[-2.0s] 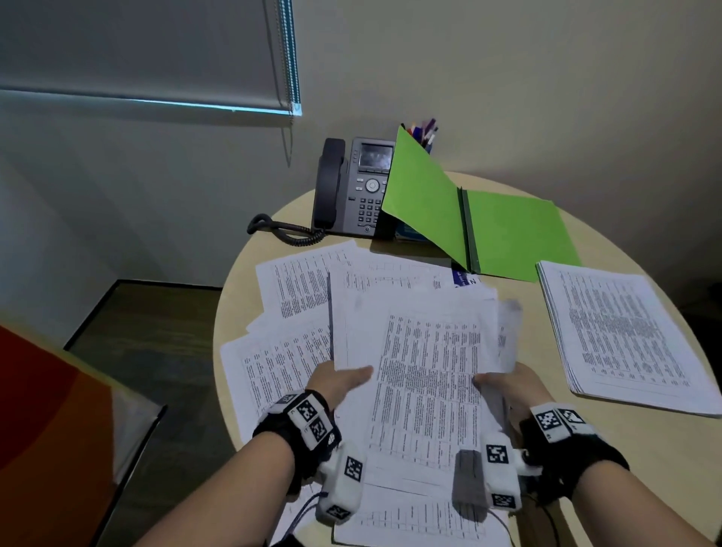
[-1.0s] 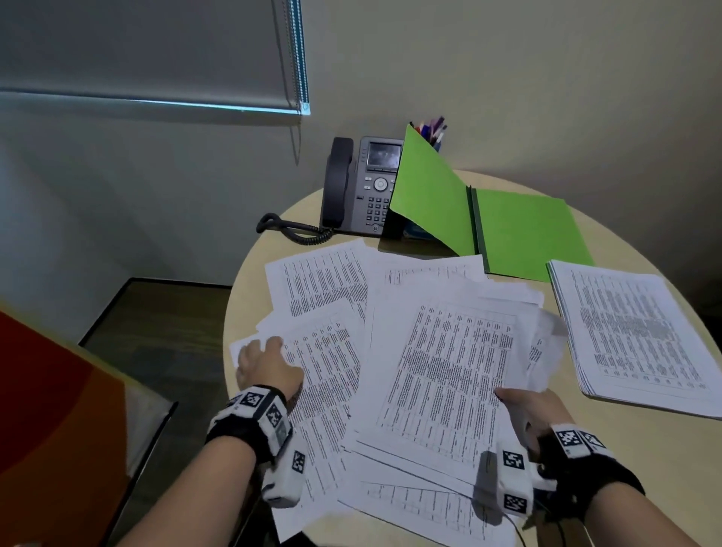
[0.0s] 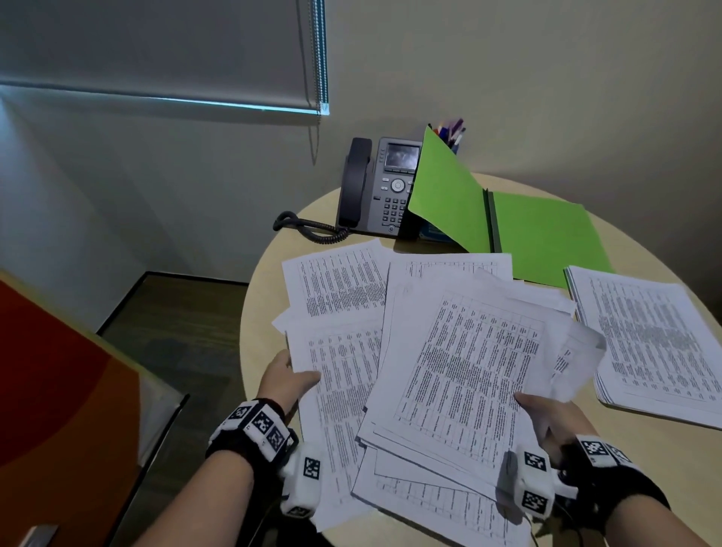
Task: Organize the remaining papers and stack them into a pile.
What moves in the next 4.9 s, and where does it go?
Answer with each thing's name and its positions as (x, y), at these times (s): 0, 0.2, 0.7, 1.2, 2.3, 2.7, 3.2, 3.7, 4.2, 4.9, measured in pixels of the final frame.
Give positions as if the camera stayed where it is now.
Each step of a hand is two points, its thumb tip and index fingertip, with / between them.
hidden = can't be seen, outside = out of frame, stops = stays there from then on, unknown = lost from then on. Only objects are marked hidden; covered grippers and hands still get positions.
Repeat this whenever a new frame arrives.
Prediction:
gathered bundle of printed papers: (468, 378) (466, 386) (441, 390) (457, 387) (469, 384) (447, 387) (473, 379) (472, 390) (461, 391) (466, 391)
loose printed sheet: (336, 282) (336, 282) (336, 282) (338, 306) (372, 323) hidden hidden hidden hidden hidden
loose printed sheet: (281, 321) (281, 321) (281, 321) (281, 321) (281, 321) (281, 321) (281, 321) (369, 328) (373, 330) (380, 344)
left hand: (320, 373)/(311, 356) (324, 371)/(333, 366) (399, 381)/(387, 366) (382, 343)/(378, 340) (355, 363)/(358, 360) (398, 393)/(387, 382) (414, 364)/(413, 362) (353, 347)/(328, 312) (354, 354)/(336, 330) (359, 346)/(357, 356)
right hand: (513, 403)/(553, 434) (510, 401)/(534, 429) (487, 405)/(494, 404) (512, 401)/(511, 392) (516, 400)/(524, 405) (487, 409)/(499, 410) (522, 399)/(527, 381) (539, 418)/(550, 413) (528, 418)/(541, 412) (532, 415)/(536, 402)

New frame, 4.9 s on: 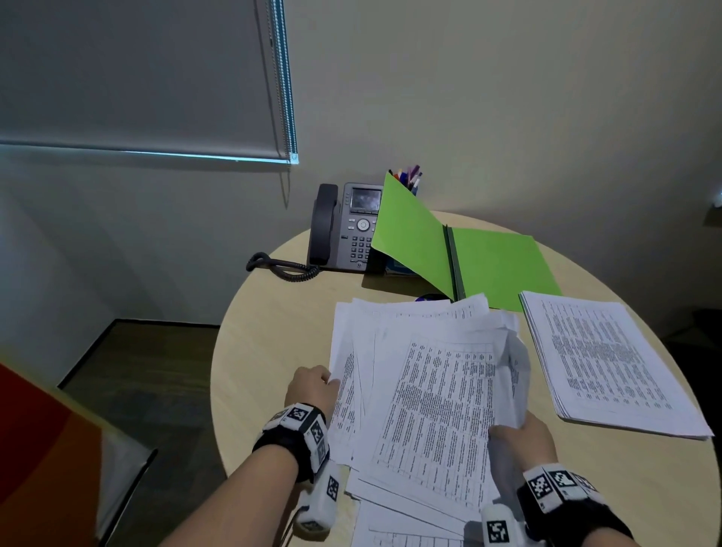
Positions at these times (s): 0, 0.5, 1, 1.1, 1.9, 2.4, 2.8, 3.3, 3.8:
gathered bundle of printed papers: (434, 415) (418, 417) (407, 426) (398, 425) (398, 442) (458, 232) (433, 311) (436, 327) (482, 238)
left hand: (330, 379)/(328, 389) (374, 407)/(357, 403) (353, 412)/(348, 404) (343, 411)/(336, 402) (356, 436)/(343, 428) (365, 280)/(359, 271) (369, 334)/(360, 326) (377, 318)/(372, 309) (394, 273)/(393, 263)
right hand: (497, 434)/(501, 422) (467, 434)/(470, 407) (457, 434)/(455, 413) (456, 450)/(449, 425) (445, 460)/(461, 467) (496, 312)/(504, 311) (481, 366)/(490, 357) (488, 351)/(498, 335) (536, 300)/(535, 294)

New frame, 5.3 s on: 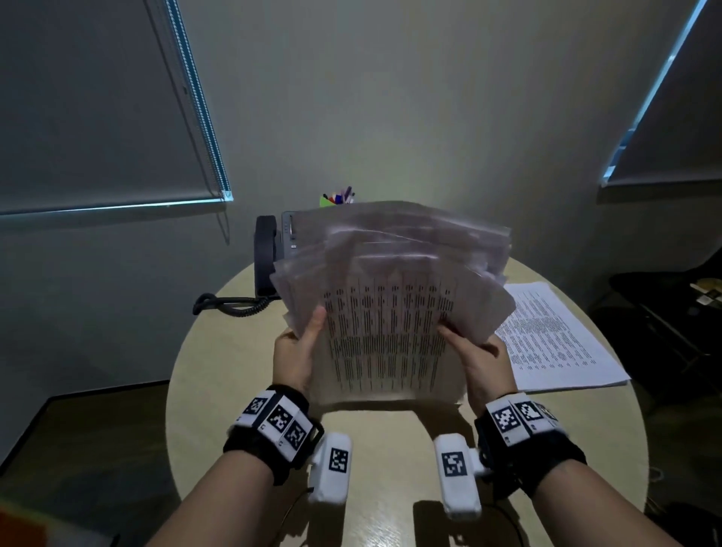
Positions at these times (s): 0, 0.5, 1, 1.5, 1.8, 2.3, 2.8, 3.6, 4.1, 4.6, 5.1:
gathered bundle of printed papers: (389, 307) (395, 308) (395, 334) (394, 335) (400, 342) (396, 343) (388, 329) (393, 339) (393, 341) (396, 324) (396, 344)
left hand: (325, 311)/(329, 319) (337, 311)/(332, 290) (339, 340)/(334, 333) (349, 342)/(341, 331) (354, 343)/(338, 324) (354, 337)/(343, 329) (327, 306)/(328, 314) (322, 267)/(298, 261) (314, 264)/(302, 268) (345, 311)/(341, 308) (348, 344)/(342, 335)
right hand: (436, 329)/(441, 318) (435, 314)/(442, 308) (434, 351)/(443, 338) (446, 321)/(455, 306) (484, 250)/(468, 262) (456, 319)/(478, 284) (452, 342)/(448, 324) (442, 339)/(443, 329) (444, 323)/(445, 318) (442, 326)/(444, 312) (470, 267)/(464, 285)

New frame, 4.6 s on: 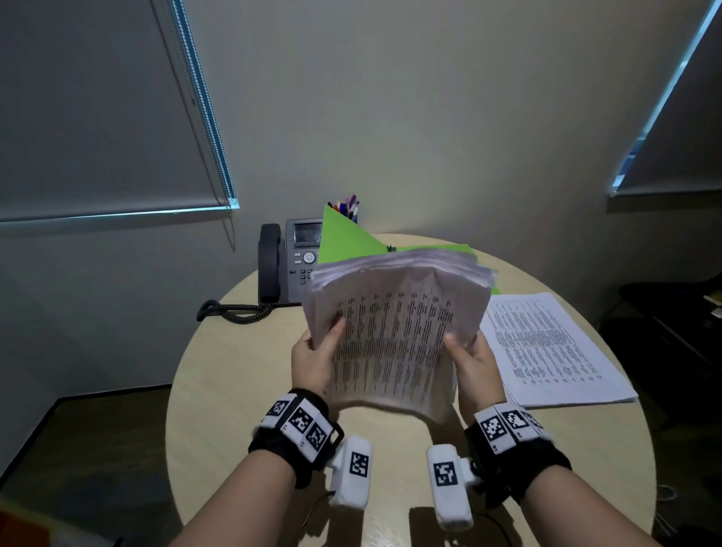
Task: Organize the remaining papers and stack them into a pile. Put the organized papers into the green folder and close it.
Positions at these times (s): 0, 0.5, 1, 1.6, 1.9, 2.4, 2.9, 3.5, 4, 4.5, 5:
gathered bundle of printed papers: (395, 336) (393, 358) (393, 362) (387, 353) (389, 358) (384, 351) (386, 360) (394, 349) (405, 355) (499, 360) (541, 350)
left hand: (344, 323)/(340, 319) (347, 356)/(341, 347) (352, 356)/(344, 349) (351, 361)/(345, 347) (357, 375)/(355, 362) (353, 362)/(343, 347) (352, 351)/(342, 331) (358, 361)/(350, 347) (383, 383)/(376, 376) (470, 367)/(468, 358) (501, 362)/(496, 357)
right hand: (442, 340)/(443, 325) (467, 283)/(463, 300) (455, 302)/(469, 287) (429, 372)/(426, 363) (417, 406)/(425, 403) (416, 354)/(422, 344) (421, 347)/(428, 337) (420, 363)/(425, 354) (439, 372)/(443, 365) (541, 361)/(538, 356) (583, 352)/(584, 343)

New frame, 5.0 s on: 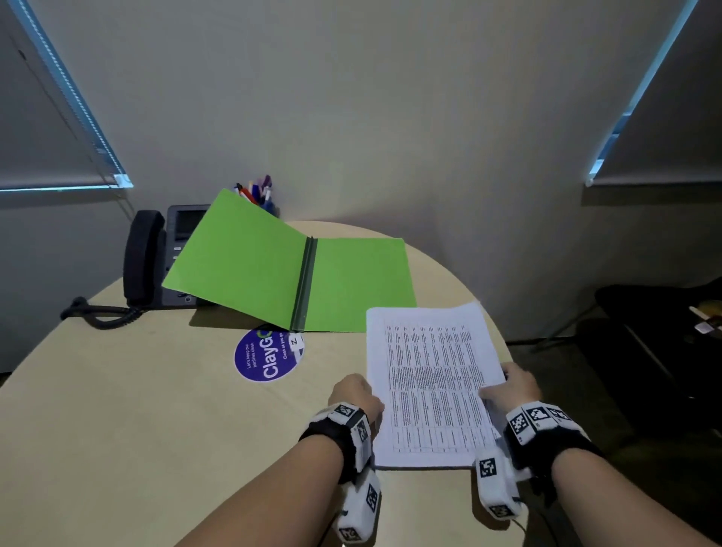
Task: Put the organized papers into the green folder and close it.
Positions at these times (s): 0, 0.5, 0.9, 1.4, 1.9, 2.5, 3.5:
gathered bundle of printed papers: (432, 386) (431, 386) (431, 387) (412, 350) (360, 273) (355, 280) hidden
green folder: (302, 279) (302, 279) (302, 279) (302, 279) (302, 279) (302, 279) (354, 280)
left hand: (376, 400)/(369, 394) (382, 402)/(376, 407) (406, 424)/(391, 414) (373, 406)/(371, 380) (317, 327)/(316, 304) (291, 308)/(289, 319) (346, 333)/(331, 303)
right hand: (485, 391)/(493, 378) (478, 401)/(494, 393) (475, 400)/(496, 392) (464, 420)/(456, 372) (401, 323)/(400, 299) (397, 316)/(396, 303) (404, 315)/(410, 309)

